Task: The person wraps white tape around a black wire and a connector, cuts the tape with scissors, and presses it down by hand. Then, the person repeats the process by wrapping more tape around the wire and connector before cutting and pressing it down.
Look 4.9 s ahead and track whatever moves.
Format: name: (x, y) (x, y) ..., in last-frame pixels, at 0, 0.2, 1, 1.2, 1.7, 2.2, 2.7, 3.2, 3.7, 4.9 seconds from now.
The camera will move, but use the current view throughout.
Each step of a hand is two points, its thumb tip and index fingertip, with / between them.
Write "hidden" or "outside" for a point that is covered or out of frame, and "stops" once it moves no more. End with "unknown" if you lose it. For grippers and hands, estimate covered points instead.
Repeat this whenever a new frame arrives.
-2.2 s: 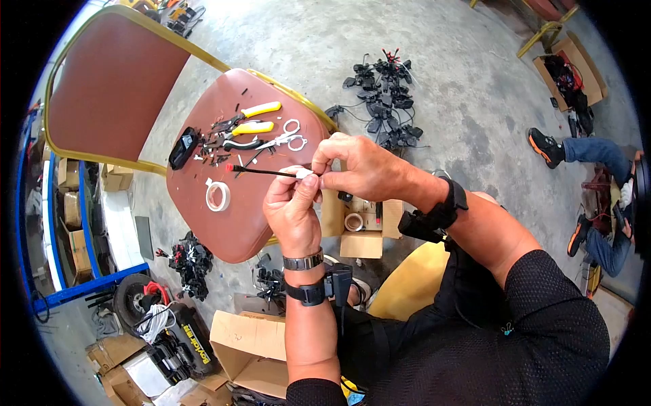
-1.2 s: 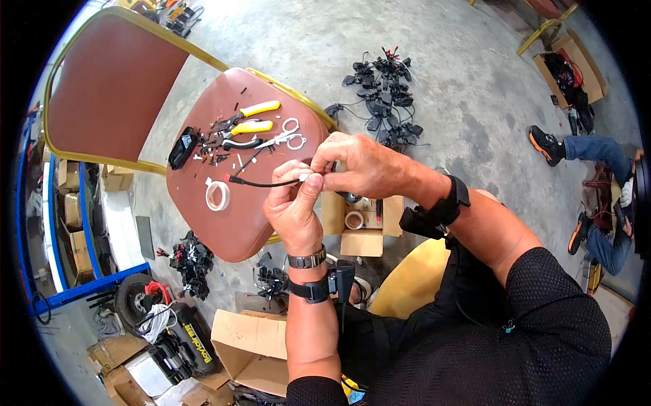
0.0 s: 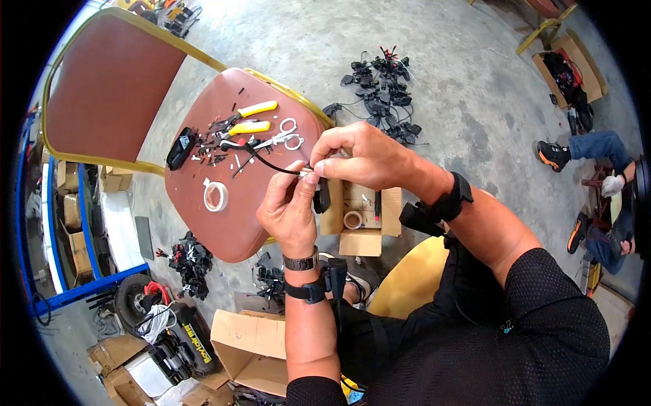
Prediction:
black switch with wire and red connector: (304, 173) (314, 174) (311, 177) (312, 177) (313, 173) (280, 159) (288, 143) (297, 141) (308, 141) (313, 153)
left hand: (312, 176)/(300, 164) (323, 178)/(306, 160) (318, 178)/(310, 172) (317, 176)/(310, 175) (317, 172)/(313, 167) (282, 157)/(283, 152) (298, 135)/(295, 132) (314, 134)/(301, 133) (322, 139)/(312, 134) (289, 151)/(306, 140)
right hand: (324, 171)/(317, 165) (326, 171)/(319, 167) (321, 170)/(325, 167) (323, 167)/(324, 166) (322, 169)/(323, 165) (316, 163)/(306, 145) (311, 148)/(312, 135) (308, 154)/(306, 140) (321, 149)/(324, 141) (326, 170)/(329, 166)

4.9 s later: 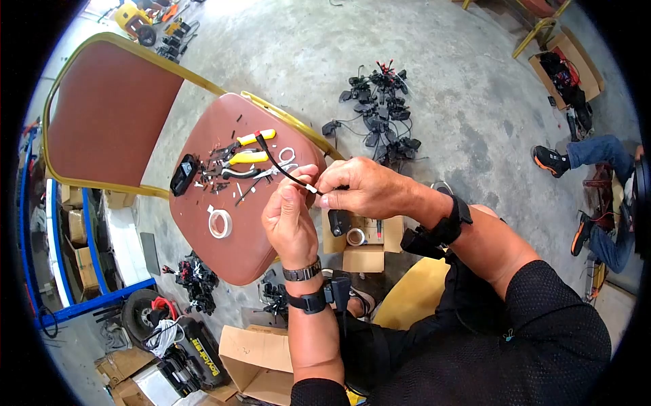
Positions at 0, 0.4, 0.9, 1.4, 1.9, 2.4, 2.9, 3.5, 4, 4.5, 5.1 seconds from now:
black switch with wire and red connector: (310, 189) (309, 183) (309, 183) (310, 189) (311, 184) (316, 191) (334, 149) (334, 175) (325, 179) (328, 187) (331, 199)
left hand: (287, 188)/(303, 176) (314, 187)/(316, 175) (310, 186)/(314, 182) (311, 192)/(317, 188) (292, 186)/(304, 172) (304, 188)/(307, 179) (333, 184)/(323, 159) (328, 198)/(321, 178) (329, 201)/(330, 178) (336, 216)/(337, 196) (334, 212)/(341, 197)
right hand: (323, 205)/(327, 199) (324, 200)/(325, 199) (322, 198)/(323, 194) (324, 208)/(328, 200) (327, 199)/(329, 191) (322, 202)/(320, 194) (336, 156)/(331, 162) (329, 186)/(336, 184) (324, 190)/(318, 193) (322, 181)/(311, 184) (325, 191)/(316, 195)

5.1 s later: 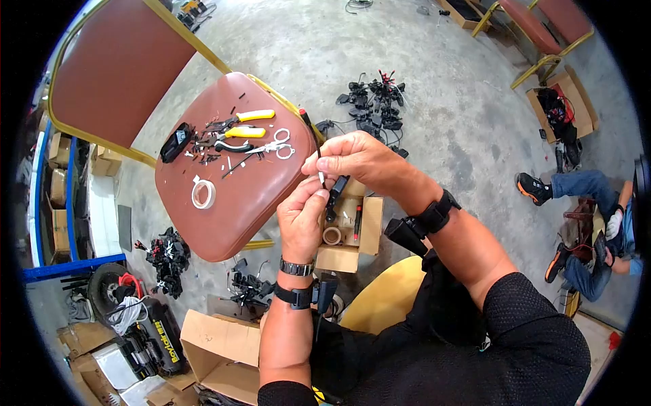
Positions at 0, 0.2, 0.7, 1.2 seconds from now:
right hand: (318, 165)/(307, 171) (320, 174)/(307, 179) (318, 188)/(309, 185) (318, 185)/(316, 184)

